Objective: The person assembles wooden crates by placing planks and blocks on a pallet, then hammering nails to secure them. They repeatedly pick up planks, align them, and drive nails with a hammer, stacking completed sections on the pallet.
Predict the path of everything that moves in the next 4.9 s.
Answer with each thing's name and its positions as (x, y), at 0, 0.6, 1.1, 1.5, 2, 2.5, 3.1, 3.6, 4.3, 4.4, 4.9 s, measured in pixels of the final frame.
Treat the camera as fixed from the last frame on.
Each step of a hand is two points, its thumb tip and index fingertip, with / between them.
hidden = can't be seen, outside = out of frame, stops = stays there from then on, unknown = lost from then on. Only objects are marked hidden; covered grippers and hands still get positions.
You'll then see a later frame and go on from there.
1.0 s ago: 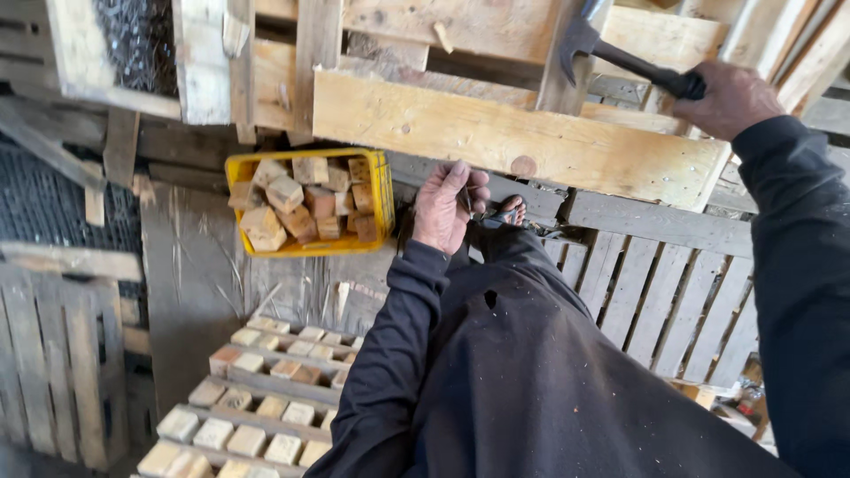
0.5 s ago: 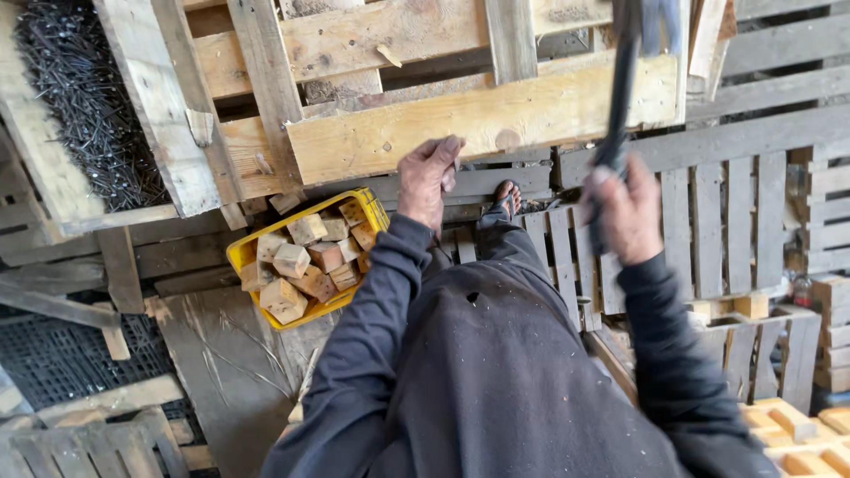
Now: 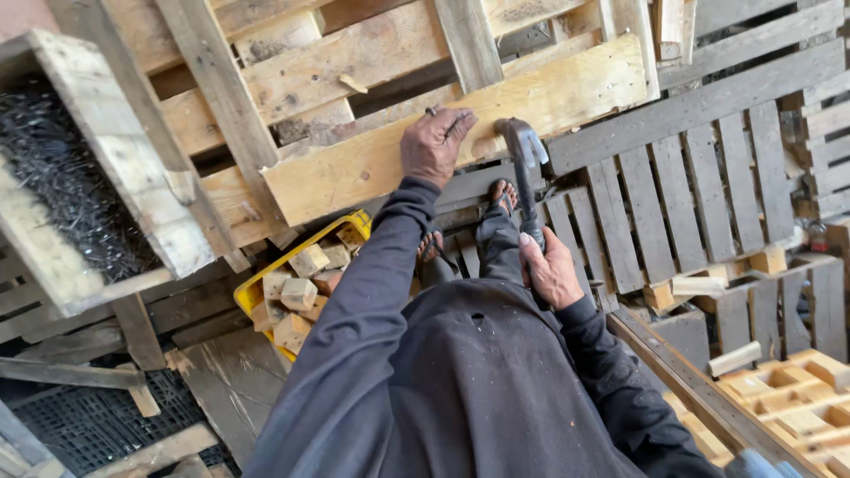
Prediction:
claw hammer with black grip: (526, 190) (552, 178) (623, 136) (544, 176) (554, 178) (551, 178) (533, 165) (528, 164) (523, 174) (520, 171) (537, 176)
small bunch of nails: (449, 123) (462, 125) (406, 107) (403, 105) (402, 99) (402, 93) (410, 114) (417, 130) (434, 133) (434, 134) (375, 100)
left hand: (477, 116)/(468, 110) (474, 128)/(469, 111) (411, 95)/(408, 93) (407, 94)/(404, 85) (407, 88)/(406, 85) (404, 87)/(393, 75) (410, 70)/(411, 82) (441, 119)/(434, 120) (457, 135)/(452, 126) (456, 134)/(452, 122) (375, 84)/(375, 75)
right hand: (523, 237)/(526, 247) (549, 235)/(549, 234) (605, 205)/(589, 215) (555, 215)/(557, 224) (556, 210)/(557, 225) (554, 213)/(560, 213) (541, 216)/(546, 229) (536, 219)/(540, 228) (522, 230)/(529, 233) (524, 229)/(531, 233) (537, 216)/(543, 221)

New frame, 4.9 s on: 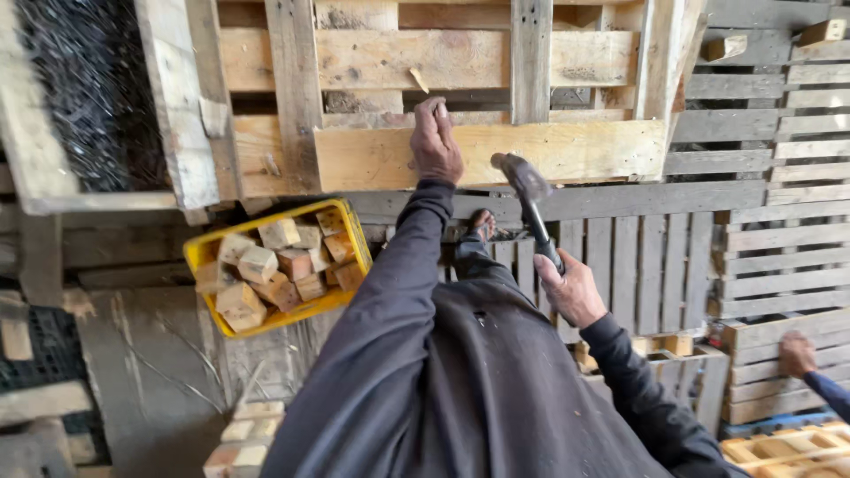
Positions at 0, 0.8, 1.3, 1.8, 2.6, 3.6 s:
claw hammer with black grip: (535, 223) (586, 221) (620, 220) (522, 172) (528, 58) (528, 58)
left hand: (442, 100)/(443, 92) (438, 105)/(434, 93) (430, 101)/(426, 87) (418, 82)/(414, 79) (343, 191)/(309, 108) (344, 198)/(319, 122)
right hand: (548, 255)/(549, 261) (777, 302)/(757, 272) (594, 276)/(579, 265) (547, 208)/(548, 215) (421, 233)/(413, 188) (405, 129)/(372, 117)

